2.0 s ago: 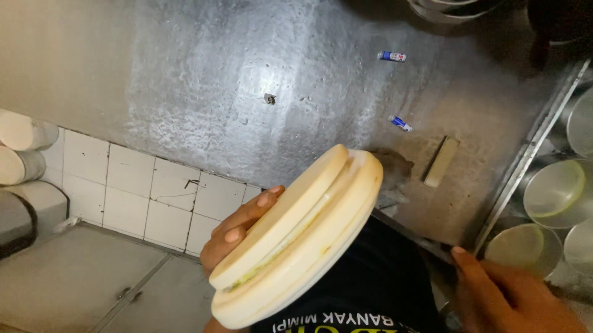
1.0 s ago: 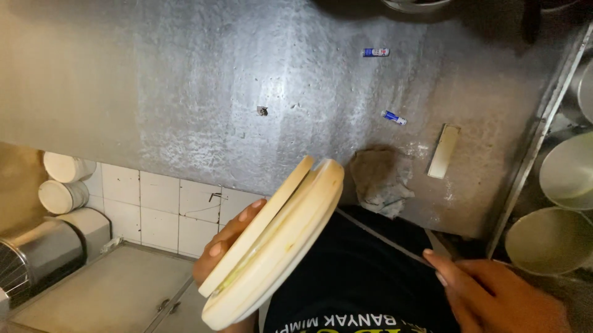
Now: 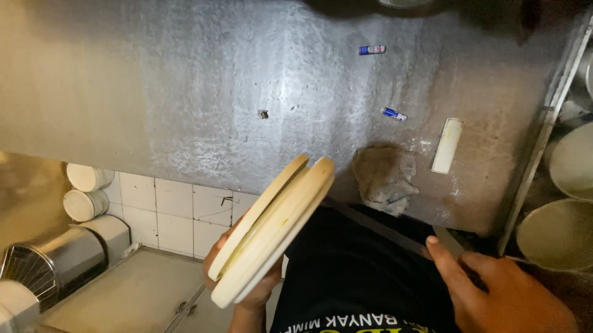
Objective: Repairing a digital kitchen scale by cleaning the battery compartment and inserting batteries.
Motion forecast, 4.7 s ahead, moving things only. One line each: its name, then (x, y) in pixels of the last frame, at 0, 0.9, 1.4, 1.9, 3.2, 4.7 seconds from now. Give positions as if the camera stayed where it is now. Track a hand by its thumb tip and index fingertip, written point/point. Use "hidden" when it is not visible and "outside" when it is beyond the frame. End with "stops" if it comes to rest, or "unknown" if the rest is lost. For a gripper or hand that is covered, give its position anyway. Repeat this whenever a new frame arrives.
white digital kitchen scale: (272, 231) (273, 243) (272, 231) (283, 213) (311, 199) (328, 212)
long black-handled knife: (403, 240) (403, 247) (400, 240) (521, 190) (463, 167) (484, 196)
left hand: (225, 249)/(233, 237) (231, 249)/(223, 248) (244, 254)/(244, 224) (264, 255)/(236, 216) (267, 223)/(253, 183) (275, 208)/(272, 169)
right hand: (458, 292)/(432, 246) (455, 300)/(428, 253) (454, 289)/(428, 241) (479, 250)/(476, 225) (420, 263)/(425, 236) (422, 293)/(430, 247)

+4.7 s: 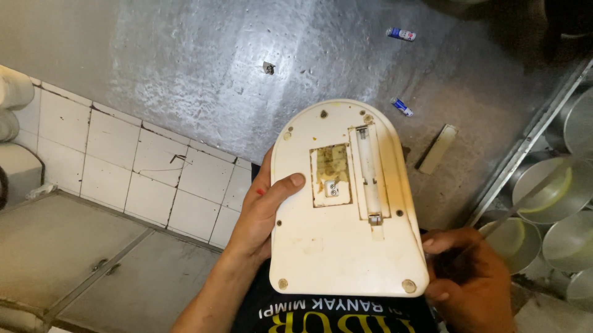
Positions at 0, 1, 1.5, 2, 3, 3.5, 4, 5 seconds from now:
white digital kitchen scale: (347, 199) (310, 132) (320, 118) (319, 124) (321, 129) (324, 131) (324, 129) (322, 125)
long black-handled knife: (514, 211) (479, 165) (474, 172) stops
blue and white AA battery: (402, 107) (402, 107) (399, 116) (356, 131) (338, 106) stops
blue and white AA battery: (401, 34) (401, 34) (401, 34) (401, 34) (401, 34) (401, 34) (385, 106) (350, 130)
left hand: (298, 184)/(291, 141) (286, 122)/(260, 89) (297, 112)/(268, 79) (307, 128)/(275, 102) (305, 133)/(277, 111) stops
right hand: (426, 291)/(434, 249) (464, 196)/(487, 180) (392, 126)/(408, 111) (354, 139)/(363, 133) (342, 121)/(347, 100) (395, 85)/(402, 65) (384, 116)/(392, 108) (353, 147)/(364, 139)

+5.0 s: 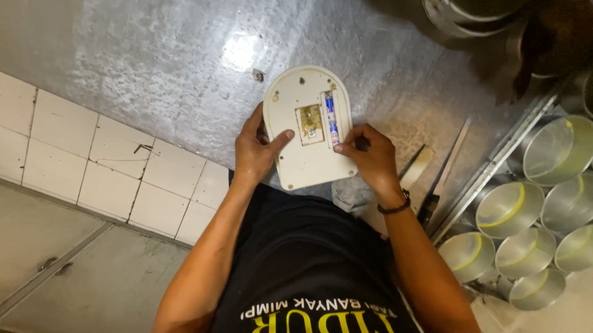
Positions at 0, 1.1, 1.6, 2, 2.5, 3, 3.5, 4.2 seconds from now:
left hand: (293, 134)/(264, 107) (288, 133)/(260, 105) (290, 137)/(262, 106) (284, 137)/(258, 107) (282, 134)/(256, 107) (309, 134)/(292, 109) (330, 120)/(321, 66) (328, 121)/(321, 64)
right hand: (336, 151)/(346, 144) (389, 144)/(394, 136) (359, 170)/(370, 150) (337, 155)/(347, 128) (361, 143)/(368, 120) (393, 173)/(401, 161) (339, 145)/(355, 117) (334, 150)/(335, 125)

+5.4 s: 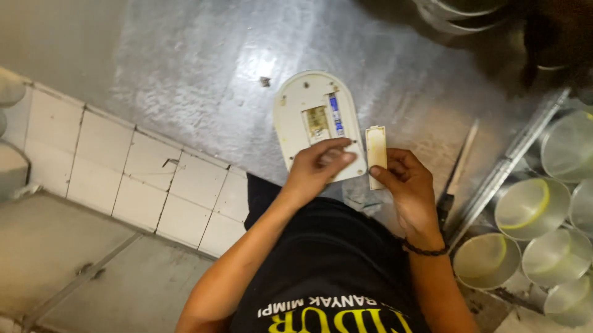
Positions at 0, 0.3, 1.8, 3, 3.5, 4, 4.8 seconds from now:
white plastic battery cover: (376, 157) (347, 142) (339, 115) (338, 121) stops
small scrap of tape: (264, 84) (264, 84) (264, 84) (305, 151) (330, 157) (330, 160) (318, 162)
left hand: (353, 160)/(350, 143) (334, 138)/(335, 132) (309, 100)/(292, 70) (299, 157)/(298, 142) (322, 163)/(321, 152) (325, 169)/(323, 167) (312, 171)/(309, 163)
right hand: (370, 170)/(382, 151) (351, 170)/(359, 146) (355, 135)/(357, 126) (354, 148)/(353, 130) (337, 167)/(341, 155) (334, 166)/(335, 158) (321, 161)/(322, 151)

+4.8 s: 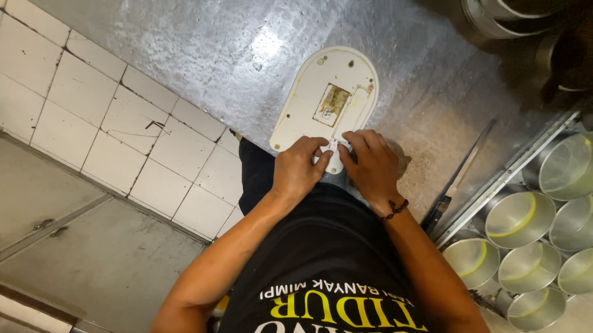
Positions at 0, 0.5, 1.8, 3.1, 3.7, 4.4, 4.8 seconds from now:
left hand: (328, 153)/(327, 144) (330, 154)/(326, 144) (331, 146)/(325, 144) (330, 148)/(326, 141) (310, 126)/(285, 95) (320, 132)/(291, 97) (320, 133)/(289, 98)
right hand: (338, 144)/(343, 134) (344, 145)/(345, 134) (343, 144)/(346, 134) (343, 143)/(343, 140) (357, 132)/(373, 125) (346, 129)/(366, 118) (349, 126)/(363, 115)

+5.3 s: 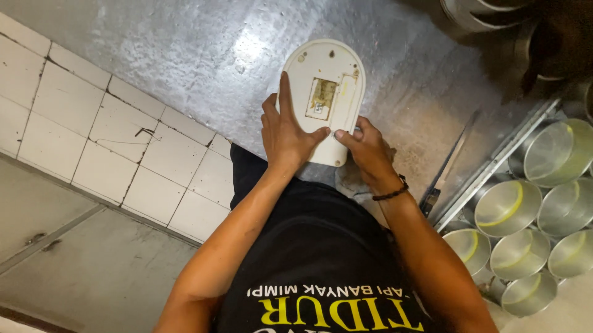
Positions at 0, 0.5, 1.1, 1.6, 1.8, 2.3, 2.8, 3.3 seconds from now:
white digital kitchen scale: (322, 102) (318, 103) (316, 98) (315, 97) (314, 93) (389, 101) (392, 114) (386, 122)
left hand: (328, 133)/(281, 74) (330, 129)/(280, 70) (331, 117)/(275, 67) (330, 116)/(275, 67) (326, 115)/(275, 63) (343, 122)/(355, 91) (355, 100)/(351, 66) (374, 109)/(360, 75)
right hand: (337, 132)/(346, 117) (337, 129)/(344, 123) (339, 108)/(336, 124) (334, 99)/(337, 120) (340, 98)/(337, 118) (375, 129)/(341, 117) (394, 133)/(350, 122) (387, 163)/(419, 151)

